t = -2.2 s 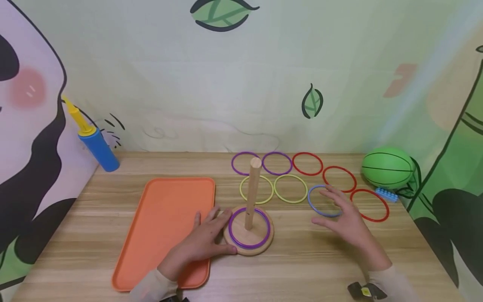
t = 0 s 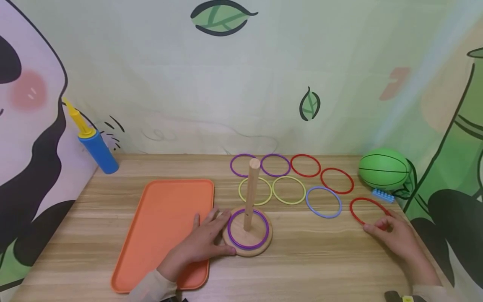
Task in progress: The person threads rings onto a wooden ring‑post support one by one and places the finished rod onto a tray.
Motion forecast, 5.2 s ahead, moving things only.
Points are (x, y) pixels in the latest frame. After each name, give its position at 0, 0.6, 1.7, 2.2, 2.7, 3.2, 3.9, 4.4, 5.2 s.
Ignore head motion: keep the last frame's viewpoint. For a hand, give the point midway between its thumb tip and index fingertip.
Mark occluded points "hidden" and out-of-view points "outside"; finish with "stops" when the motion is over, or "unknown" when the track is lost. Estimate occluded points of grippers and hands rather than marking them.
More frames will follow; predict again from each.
red plastic ring: (370, 213) (371, 202) (355, 181) (346, 173) (336, 168) (329, 164) (316, 158) (312, 158) (296, 158)
right hand: (357, 220) (360, 211) (350, 194) (342, 184) (334, 184) (330, 181) (320, 176) (317, 177) (302, 176)

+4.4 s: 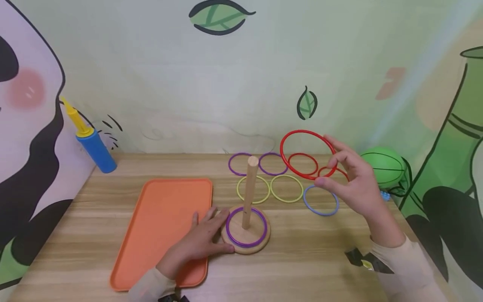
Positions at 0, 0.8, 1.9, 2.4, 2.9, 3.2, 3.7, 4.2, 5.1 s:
red plastic ring: (309, 155) (294, 155) (265, 164) (260, 174) (255, 180) (253, 183) (252, 191) (251, 199) (248, 211)
right hand: (314, 175) (300, 174) (275, 181) (271, 190) (265, 194) (262, 198) (259, 204) (256, 209) (253, 216)

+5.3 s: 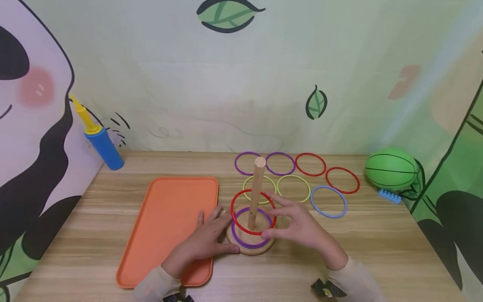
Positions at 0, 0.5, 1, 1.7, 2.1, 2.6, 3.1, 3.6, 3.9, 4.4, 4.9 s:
red plastic ring: (254, 212) (254, 215) (255, 217) (253, 226) stops
right hand: (259, 218) (259, 220) (259, 221) (257, 228) (256, 229) (259, 219) (303, 194) (331, 206) (329, 213) (334, 208) (334, 206)

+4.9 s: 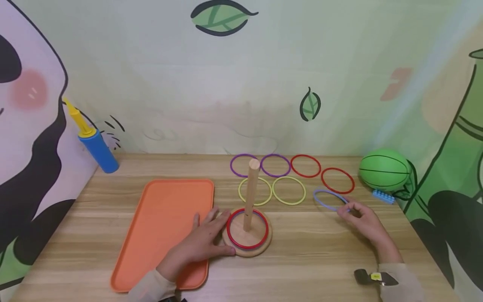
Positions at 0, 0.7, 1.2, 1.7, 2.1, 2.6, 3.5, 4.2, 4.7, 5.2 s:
blue plastic ring: (332, 200) (331, 198) (327, 187) (327, 179) (327, 176) (325, 170) (320, 162) (309, 157) (294, 156) (274, 160)
right hand: (329, 207) (329, 204) (325, 196) (326, 191) (326, 190) (325, 185) (322, 178) (312, 173) (302, 174) (284, 179)

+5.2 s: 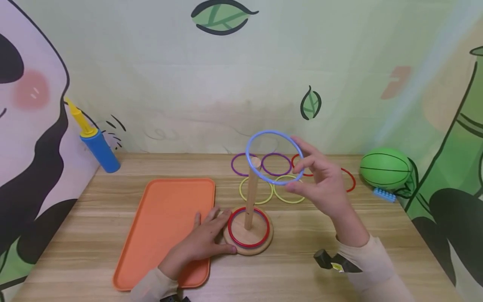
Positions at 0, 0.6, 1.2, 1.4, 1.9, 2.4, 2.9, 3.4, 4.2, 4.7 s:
blue plastic ring: (275, 158) (263, 171) (259, 189) (257, 194) (252, 211) (251, 213) (248, 219) (249, 222) (249, 225) (249, 226)
right hand: (285, 177) (274, 190) (267, 205) (264, 210) (259, 221) (258, 223) (255, 227) stops

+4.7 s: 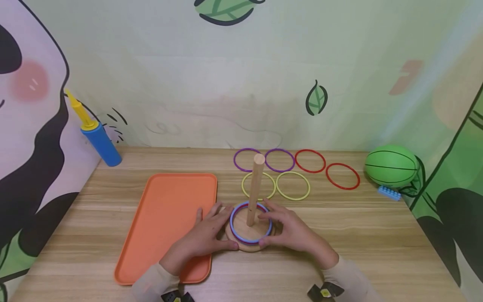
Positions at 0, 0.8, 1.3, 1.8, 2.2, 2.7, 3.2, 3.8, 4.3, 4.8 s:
yellow-green plastic ring: (293, 185) (293, 185) (296, 192) (299, 191) (301, 183) (297, 180) (300, 172) (301, 164) (300, 157) (298, 153)
right hand: (255, 224) (294, 188) (296, 203) (297, 199) (298, 193) (296, 191) (300, 185) (304, 177) (304, 172) (302, 168)

